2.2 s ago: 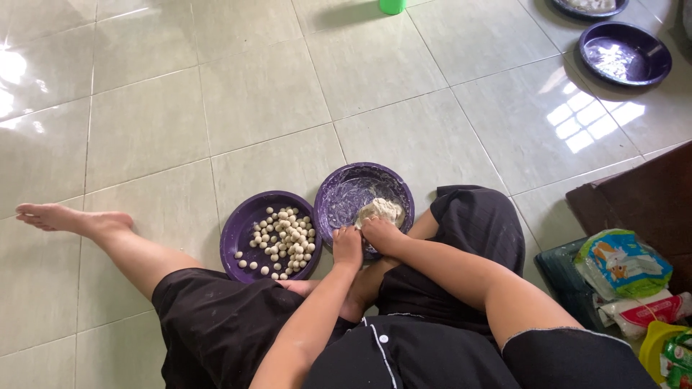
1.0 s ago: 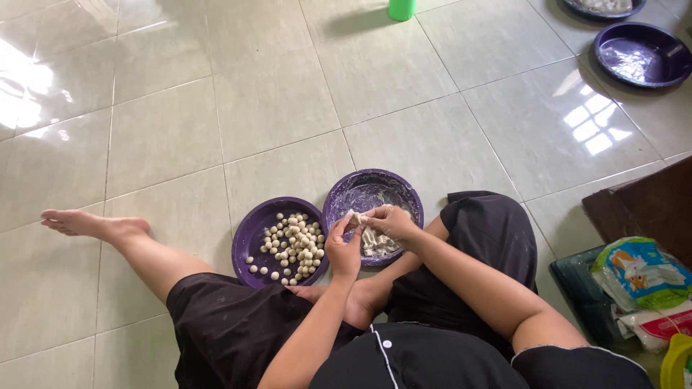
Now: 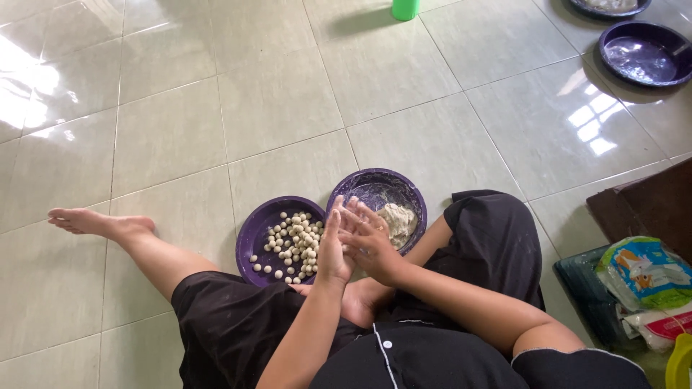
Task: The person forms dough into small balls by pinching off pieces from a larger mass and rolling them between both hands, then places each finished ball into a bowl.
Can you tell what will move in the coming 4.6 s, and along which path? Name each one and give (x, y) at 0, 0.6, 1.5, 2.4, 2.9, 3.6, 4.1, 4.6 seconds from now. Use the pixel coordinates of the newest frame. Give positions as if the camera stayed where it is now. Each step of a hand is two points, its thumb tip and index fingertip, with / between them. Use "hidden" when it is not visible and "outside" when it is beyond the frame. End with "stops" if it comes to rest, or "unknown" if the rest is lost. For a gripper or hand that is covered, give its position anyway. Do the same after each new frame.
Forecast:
left hand: (331, 213)/(336, 197) (350, 229)/(348, 209) (343, 242)/(349, 218) (328, 223)/(338, 197) (320, 231)/(323, 203) (339, 231)/(334, 208) (335, 229)/(336, 207) (322, 231)/(329, 201)
right hand: (342, 249)/(334, 237) (361, 206)/(355, 181) (362, 209)/(356, 185) (367, 218)/(357, 192) (369, 220)/(358, 192) (361, 233)/(347, 196) (356, 240)/(344, 202) (381, 214)/(364, 180)

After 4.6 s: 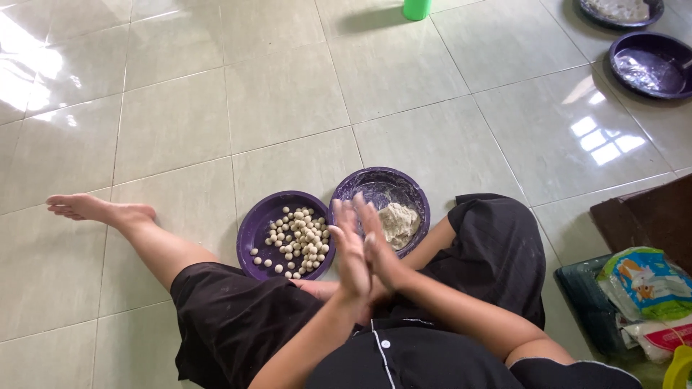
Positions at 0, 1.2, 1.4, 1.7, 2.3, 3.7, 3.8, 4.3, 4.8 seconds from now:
left hand: (327, 226)/(335, 196) (347, 227)/(343, 205) (359, 231)/(353, 209) (358, 232)/(349, 211) (349, 226)/(339, 205) (353, 234)/(347, 215) (359, 236)/(355, 217) (356, 234)/(359, 215) (347, 232)/(358, 213)
right hand: (388, 211)/(371, 176) (357, 231)/(354, 201) (380, 210)/(369, 178) (375, 210)/(370, 180) (382, 217)/(371, 183) (369, 233)/(359, 195) (382, 220)/(372, 186) (379, 219)/(369, 181) (368, 231)/(355, 192)

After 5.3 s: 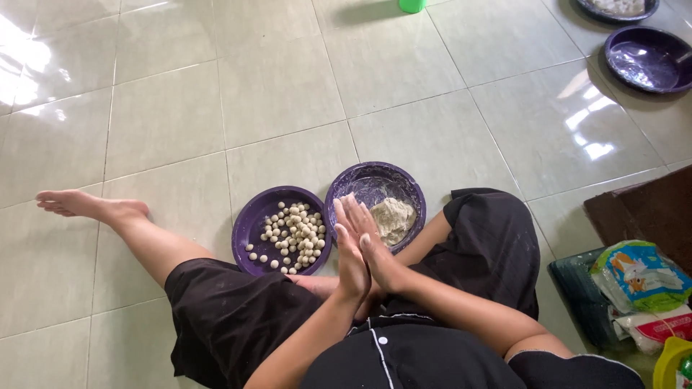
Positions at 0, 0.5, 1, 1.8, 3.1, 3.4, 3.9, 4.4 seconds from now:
small piece of white dough: hidden (369, 240) (374, 254) (373, 252) hidden hidden hidden hidden
left hand: (341, 226)/(360, 208) (342, 221)/(339, 197) (348, 222)/(344, 198) (346, 229)/(336, 214) (304, 230)/(294, 229) (354, 231)/(346, 214) (365, 235)/(366, 234) (364, 233)/(363, 236)
right hand: (360, 236)/(350, 194) (371, 218)/(361, 186) (374, 215)/(366, 185) (372, 211)/(363, 184) (322, 211)/(314, 221) (357, 229)/(354, 213) (377, 230)/(375, 227) (378, 228)/(377, 230)

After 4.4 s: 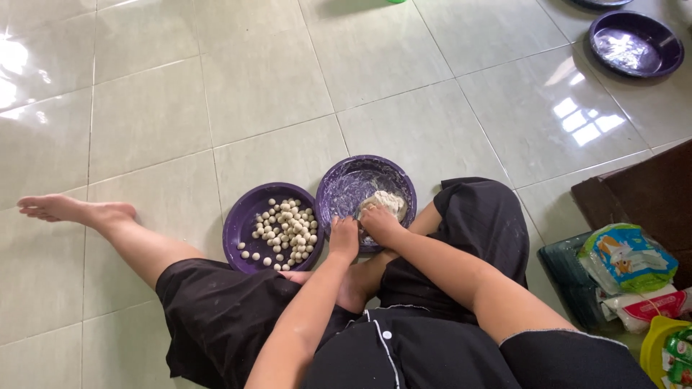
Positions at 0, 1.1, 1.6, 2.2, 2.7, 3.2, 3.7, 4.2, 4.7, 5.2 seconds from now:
left hand: (355, 227)/(354, 230) (362, 220)/(346, 208) (345, 212)/(346, 212) (333, 208)/(330, 187) (345, 219)/(336, 191) (352, 223)/(359, 197) (347, 218)/(350, 194) (335, 211)/(351, 195) (330, 218)/(331, 194) (315, 225)/(319, 192)
right hand: (369, 222)/(368, 223) (356, 209)/(354, 210) (346, 212)/(345, 205) (350, 210)/(336, 203) (358, 185)/(350, 160) (364, 191)/(352, 165) (365, 194)/(348, 165) (364, 192)/(350, 169) (345, 223)/(337, 194) (360, 201)/(343, 176)

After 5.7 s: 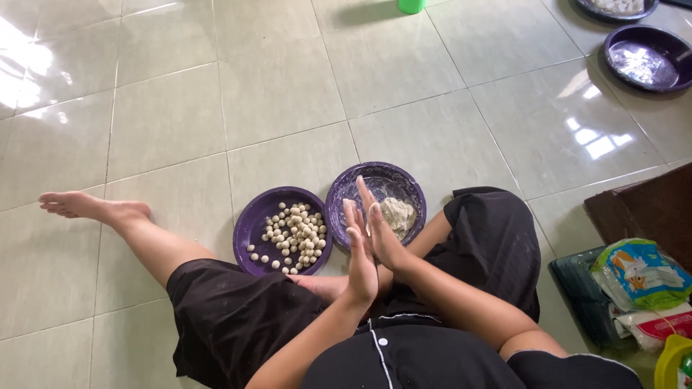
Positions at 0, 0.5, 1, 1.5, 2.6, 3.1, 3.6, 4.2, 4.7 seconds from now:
left hand: (344, 227)/(346, 203) (341, 215)/(352, 189) (327, 220)/(323, 190) (332, 221)/(331, 190) (328, 224)/(329, 195) (333, 229)/(335, 198) (341, 240)/(344, 213) (325, 231)/(325, 202) (334, 239)/(335, 210)
right hand: (379, 200)/(362, 175) (375, 210)/(358, 185) (374, 212)/(357, 186) (379, 206)/(351, 181) (380, 215)/(362, 184) (377, 213)/(360, 185) (377, 223)/(362, 193) (366, 230)/(355, 201) (359, 229)/(348, 201)

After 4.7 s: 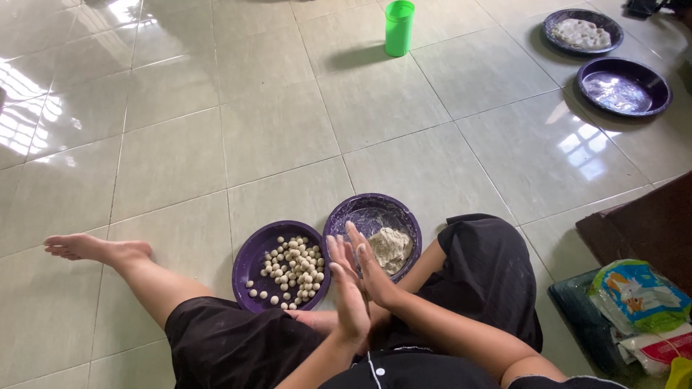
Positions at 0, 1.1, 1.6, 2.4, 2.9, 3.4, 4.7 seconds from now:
left hand: (329, 267)/(330, 238) (331, 269)/(327, 242) (342, 270)/(347, 245) (336, 262)/(336, 239) (324, 260)/(323, 235) (330, 266)/(327, 239) (337, 274)/(325, 259)
right hand: (353, 255)/(343, 229) (357, 245)/(346, 221) (357, 252)/(344, 227) (360, 252)/(352, 228) (359, 254)/(351, 231) (358, 252)/(349, 229) (351, 274)/(336, 243)

